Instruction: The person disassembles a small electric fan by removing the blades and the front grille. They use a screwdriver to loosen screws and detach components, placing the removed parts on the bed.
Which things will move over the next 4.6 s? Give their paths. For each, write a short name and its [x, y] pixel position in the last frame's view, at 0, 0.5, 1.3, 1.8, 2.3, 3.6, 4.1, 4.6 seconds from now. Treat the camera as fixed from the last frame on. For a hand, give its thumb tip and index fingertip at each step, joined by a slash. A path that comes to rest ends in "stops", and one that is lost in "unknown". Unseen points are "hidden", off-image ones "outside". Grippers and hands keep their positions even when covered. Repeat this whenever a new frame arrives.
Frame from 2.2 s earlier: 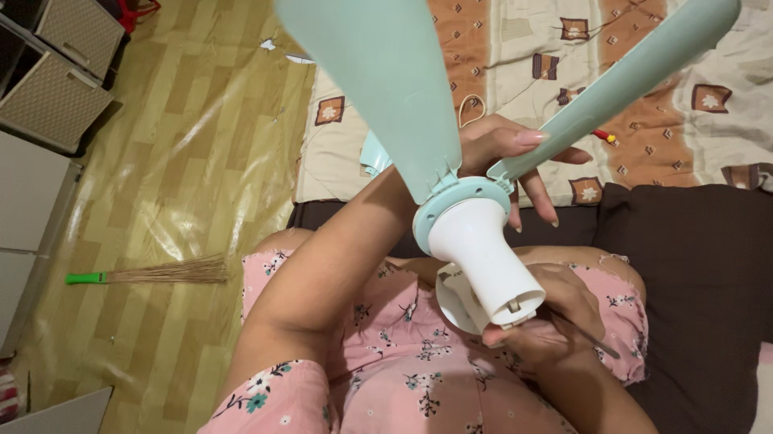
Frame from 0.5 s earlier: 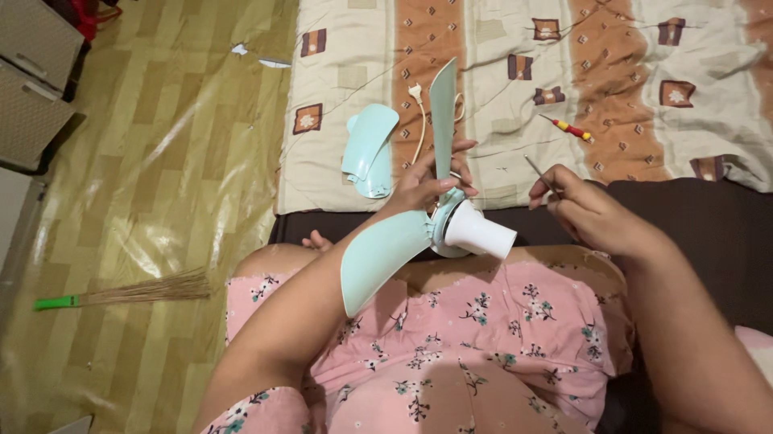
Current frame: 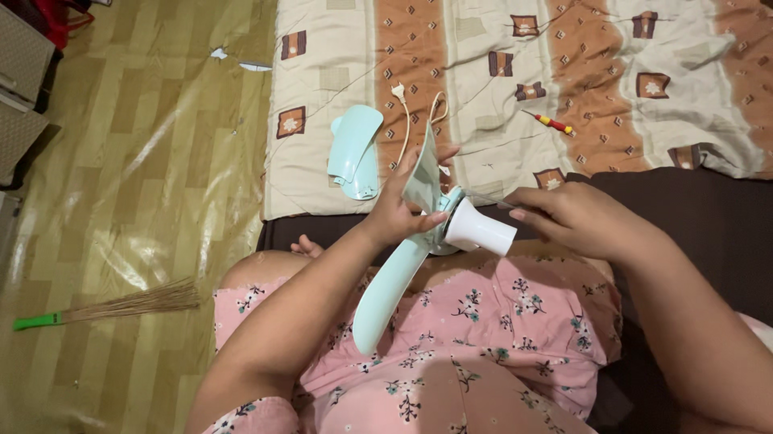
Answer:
white fan body with mint hub: [470, 228] [473, 226] [470, 223] [466, 225] [463, 227] [474, 205] [475, 210] [477, 211]
mint fan blade: [389, 293] [394, 299] [389, 284] [387, 246] [391, 231] [444, 108] [471, 116] [463, 99]
mint fan blade: [424, 171] [440, 172] [420, 146] [442, 110] [448, 109] [474, 129] [476, 133] [479, 138]
long red-handled screwdriver: [505, 204] [506, 208] [499, 200] [492, 214] [487, 213] [502, 190] stops
left hand: [448, 218]/[451, 151] [454, 226]/[456, 151] [444, 201]/[445, 140] [447, 169]/[457, 154] [445, 163]/[456, 157] [439, 254]/[441, 240] [459, 207]/[441, 135] [462, 173]/[451, 150]
right hand: [518, 221]/[506, 206] [519, 220]/[511, 212] [527, 217]/[519, 199] [504, 221]/[508, 219] [495, 219]/[502, 228] [492, 218]/[509, 207] [493, 226]/[508, 210] [497, 225]/[514, 211]

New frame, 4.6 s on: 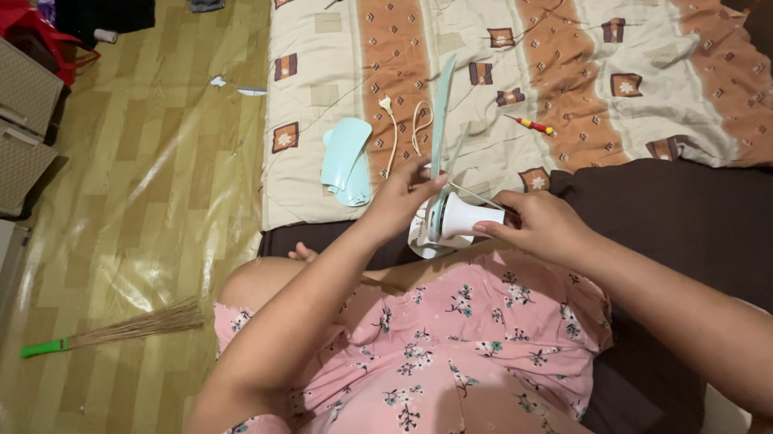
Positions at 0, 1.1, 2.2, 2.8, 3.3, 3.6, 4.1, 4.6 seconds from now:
mint fan blade: [441, 111] [391, 164] [403, 178] [403, 189] [402, 184] [404, 191] [392, 184] [404, 189]
mint fan blade: [458, 147] [455, 112] [455, 101] [467, 107] stops
long red-handled screwdriver: [487, 200] [479, 198] [466, 193] [480, 200] [476, 199] stops
left hand: [443, 182]/[433, 160] [424, 188]/[436, 148] [426, 189]/[432, 162] [430, 201]/[444, 174] [431, 196]/[439, 169] [433, 204]/[441, 171] [426, 196]/[435, 168] [435, 200]/[440, 173]
right hand: [480, 231]/[496, 217] [485, 202]/[495, 213] [484, 204]/[470, 194] [497, 203]/[489, 219] [488, 208]/[505, 206] [491, 199]/[483, 218] [492, 195]/[506, 198] [475, 204]/[482, 204]

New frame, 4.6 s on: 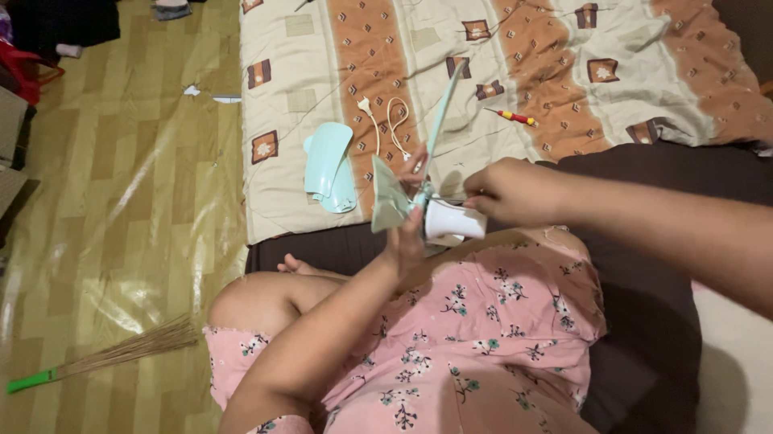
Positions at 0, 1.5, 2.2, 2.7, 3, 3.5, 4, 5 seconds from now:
mint fan blade: [390, 198] [393, 219] [362, 197] [338, 177] [336, 189] [331, 148] [352, 143] [371, 156]
mint fan blade: [443, 113] [454, 120] [449, 120] [469, 129] [466, 132] [451, 125] [457, 126] [451, 109]
long red-handled screwdriver: [460, 200] [465, 208] [458, 195] [469, 221] [466, 161] [452, 150] [455, 152] [465, 130]
left hand: [423, 207]/[425, 178] [428, 224]/[432, 190] [405, 206]/[419, 181] [400, 183]/[412, 174] [397, 190]/[410, 180] [383, 175]/[397, 160] [364, 155]/[329, 141] [435, 246]/[438, 196]
right hand: [463, 207]/[471, 205] [471, 206]/[486, 232] [485, 202]/[477, 187] [454, 257]/[453, 182] [440, 185]/[451, 149] [428, 166]/[432, 143] [432, 172]/[439, 144] [442, 145]/[462, 129]

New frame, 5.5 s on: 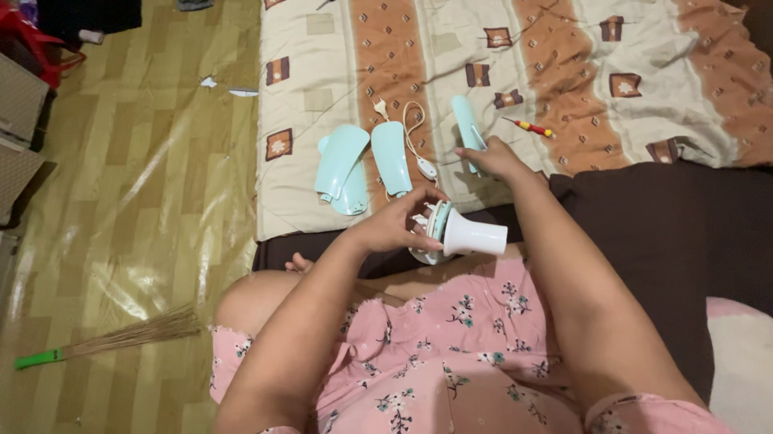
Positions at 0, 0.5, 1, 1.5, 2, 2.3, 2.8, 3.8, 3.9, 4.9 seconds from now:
white fan body with mint hub: [463, 233] [458, 231] [461, 223] [469, 229] [476, 211] [469, 205] [527, 202] [520, 275] [514, 281] [495, 297]
mint fan blade: [467, 130] [361, 130] [372, 159] stops
long red-handled screwdriver: [482, 141] [419, 158] [501, 160] [524, 173] stops
left hand: [437, 250]/[447, 200] [431, 246]/[445, 200] [436, 241]/[443, 192] [439, 231]/[442, 198] [269, 366]/[236, 350] [242, 309]/[233, 294] [353, 240]/[330, 204] [480, 325]/[484, 238] [481, 328]/[488, 243] [478, 337]/[475, 265]
right hand: [458, 152]/[473, 158] [385, 130]/[387, 137] [494, 144]/[503, 136] [471, 246]/[475, 216] [485, 215]/[492, 200] [477, 207]/[485, 201] [563, 217]/[546, 191] [567, 301]/[522, 228] [536, 326]/[517, 231] [478, 344]/[479, 259]

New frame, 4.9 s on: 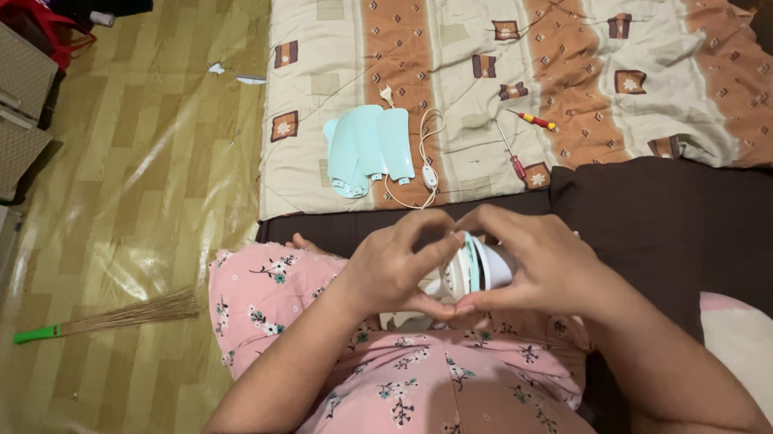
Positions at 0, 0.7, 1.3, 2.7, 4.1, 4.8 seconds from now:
white fan body with mint hub: [479, 266] [456, 220] [437, 220] [408, 215] [376, 188] [374, 195]
left hand: [463, 305]/[461, 233] [433, 262]/[436, 174] [398, 232]/[424, 180] [341, 158]/[450, 172] [305, 142]/[412, 127] [301, 159]/[396, 140]
right hand: [461, 310]/[467, 230] [463, 237]/[454, 194] [547, 141]/[519, 146] [502, 163]/[513, 151] [502, 159]/[514, 153] [539, 134]/[542, 133]

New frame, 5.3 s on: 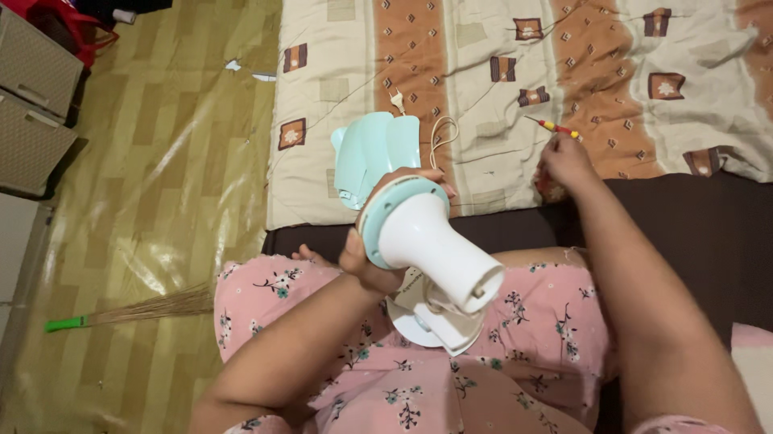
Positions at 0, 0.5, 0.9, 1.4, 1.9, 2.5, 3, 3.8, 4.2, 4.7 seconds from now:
white fan body with mint hub: [429, 244] [442, 254] [429, 251] [422, 251] [435, 264] [446, 269] [445, 268] [474, 259] [482, 256] [488, 259]
long red-handled screwdriver: [541, 172] [498, 316] [453, 320] [462, 247] [462, 253] [454, 262] [457, 261] [423, 221] [439, 210] [447, 201]
left hand: [353, 237]/[429, 178] [385, 259]/[435, 193] [408, 209]/[449, 196] [375, 229]/[425, 191] [395, 249]/[430, 202] [412, 259]/[438, 206] [411, 257]/[437, 204] [456, 245]/[457, 194] [465, 249]/[462, 195] [471, 250]/[465, 200]
right hand: [539, 149]/[540, 151] [459, 292]/[468, 239] [444, 308]/[455, 244] [501, 247]/[494, 241] [514, 256]/[512, 248] [523, 263]/[528, 243] [521, 256]/[519, 253] [461, 230]/[473, 215] [470, 228]/[476, 212] [476, 228]/[488, 218]

